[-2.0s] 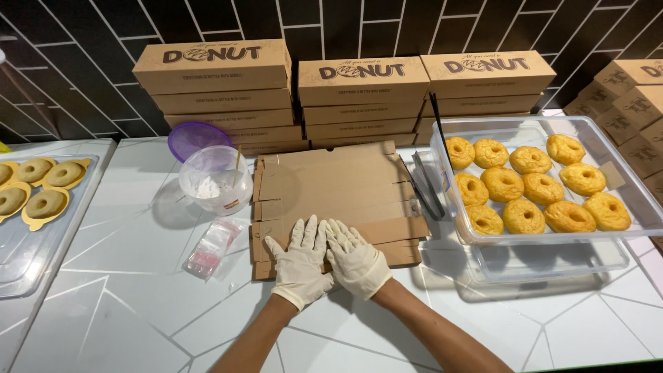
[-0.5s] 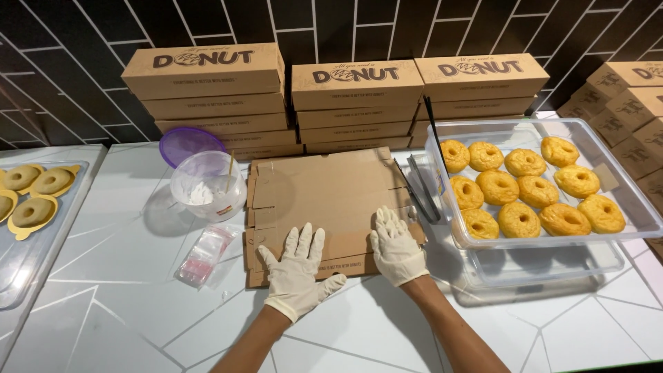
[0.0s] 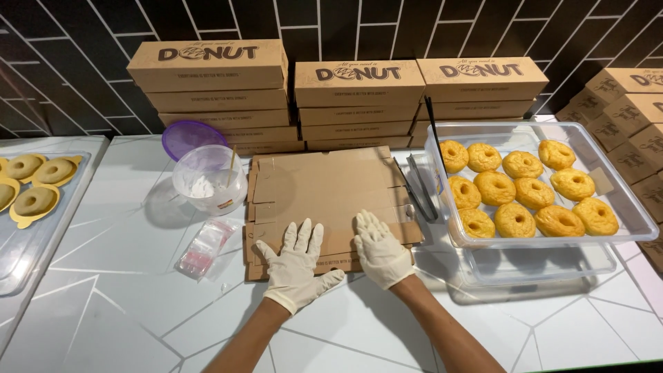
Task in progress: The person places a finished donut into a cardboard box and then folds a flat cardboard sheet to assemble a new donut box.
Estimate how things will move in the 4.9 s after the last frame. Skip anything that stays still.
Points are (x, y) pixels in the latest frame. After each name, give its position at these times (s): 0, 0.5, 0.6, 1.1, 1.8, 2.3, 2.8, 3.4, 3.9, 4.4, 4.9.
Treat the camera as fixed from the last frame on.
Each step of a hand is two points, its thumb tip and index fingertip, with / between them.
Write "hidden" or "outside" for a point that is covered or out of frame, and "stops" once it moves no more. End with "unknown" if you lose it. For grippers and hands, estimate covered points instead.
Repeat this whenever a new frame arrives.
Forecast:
right hand: (357, 241)/(357, 217) (335, 249)/(332, 225) (354, 237)/(355, 214) (342, 246)/(340, 222) (357, 240)/(356, 217) (347, 244)/(345, 220) (333, 251)/(329, 229) (329, 253)/(325, 232) (326, 255)/(323, 234) (341, 245)/(340, 225) (359, 236)/(359, 216)

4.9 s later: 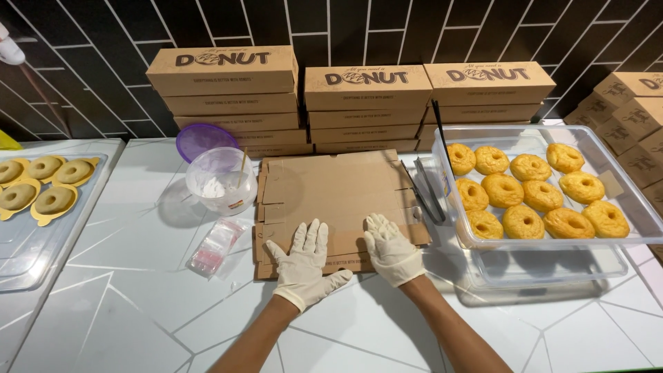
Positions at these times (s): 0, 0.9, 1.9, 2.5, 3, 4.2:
right hand: (366, 240)/(366, 220) (330, 261)/(327, 245) (349, 251)/(351, 235) (355, 246)/(359, 230) (370, 238)/(373, 225) (366, 239)/(369, 223)

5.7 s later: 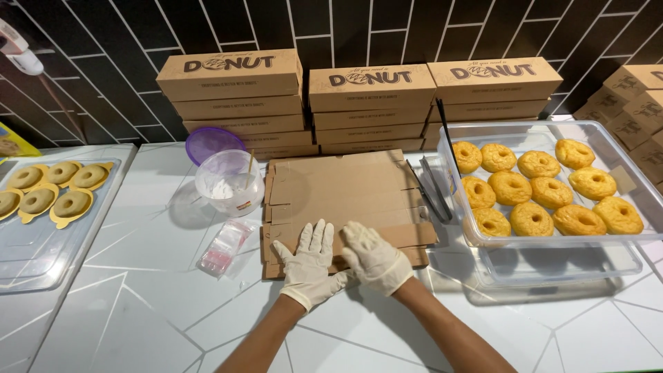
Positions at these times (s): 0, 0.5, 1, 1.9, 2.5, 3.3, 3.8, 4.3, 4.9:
right hand: (345, 255)/(344, 232) (339, 262)/(337, 250) (344, 254)/(339, 237) (358, 254)/(353, 236) (337, 267)/(335, 253) (365, 244)/(363, 227) (357, 252)/(355, 238) (360, 249)/(357, 233) (375, 241)/(373, 225)

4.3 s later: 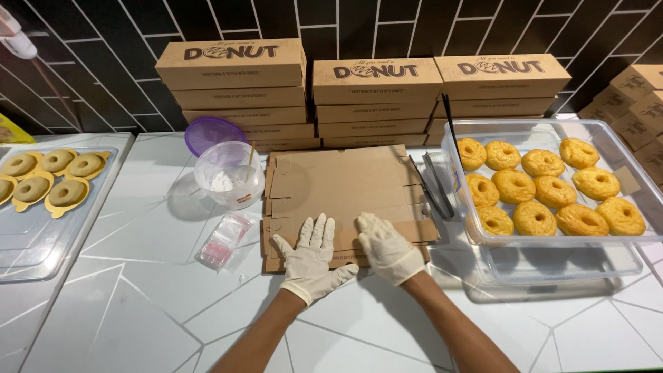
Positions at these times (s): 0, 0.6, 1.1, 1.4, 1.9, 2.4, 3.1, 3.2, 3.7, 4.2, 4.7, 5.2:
right hand: (360, 242)/(358, 226) (375, 235)/(374, 219) (362, 241)/(360, 226) (338, 253)/(336, 237) (370, 237)/(368, 221) (340, 260)/(335, 244) (367, 237)/(366, 219) (372, 235)/(372, 218) (361, 246)/(358, 227) (342, 256)/(339, 241) (340, 255)/(337, 234) (345, 254)/(343, 235)

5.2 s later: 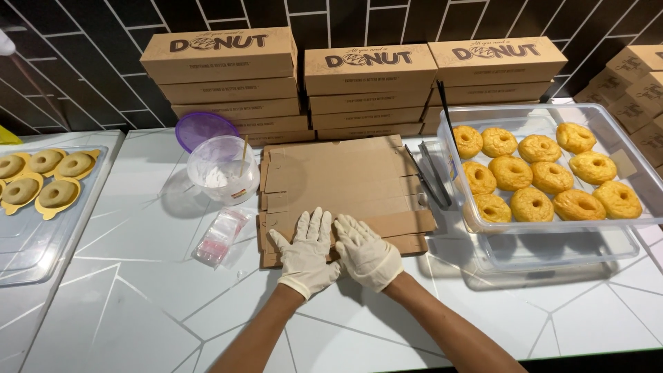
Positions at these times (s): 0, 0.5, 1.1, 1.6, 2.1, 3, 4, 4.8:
right hand: (340, 245)/(337, 226) (361, 232)/(361, 215) (351, 240)/(349, 222) (368, 227)/(368, 209) (334, 253)/(328, 234) (359, 232)/(359, 214) (371, 226)/(371, 212) (361, 231)/(361, 217)

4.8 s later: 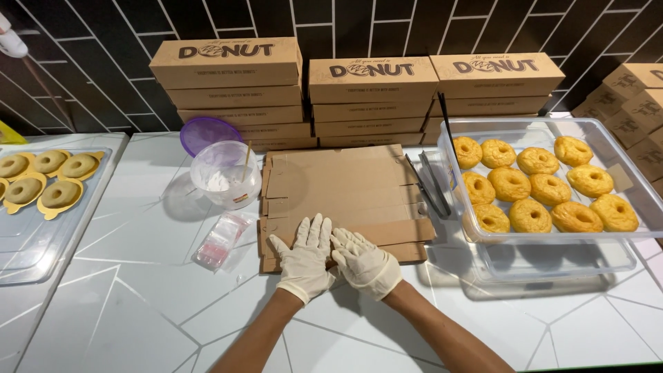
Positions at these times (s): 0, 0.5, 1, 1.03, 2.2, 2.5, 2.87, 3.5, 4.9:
right hand: (362, 236)/(362, 222) (352, 245)/(354, 226) (361, 240)/(360, 222) (356, 241)/(355, 224) (366, 234)/(368, 223) (365, 234)/(366, 223) (372, 229)/(371, 216) (368, 231)/(367, 219) (340, 256)/(338, 245)

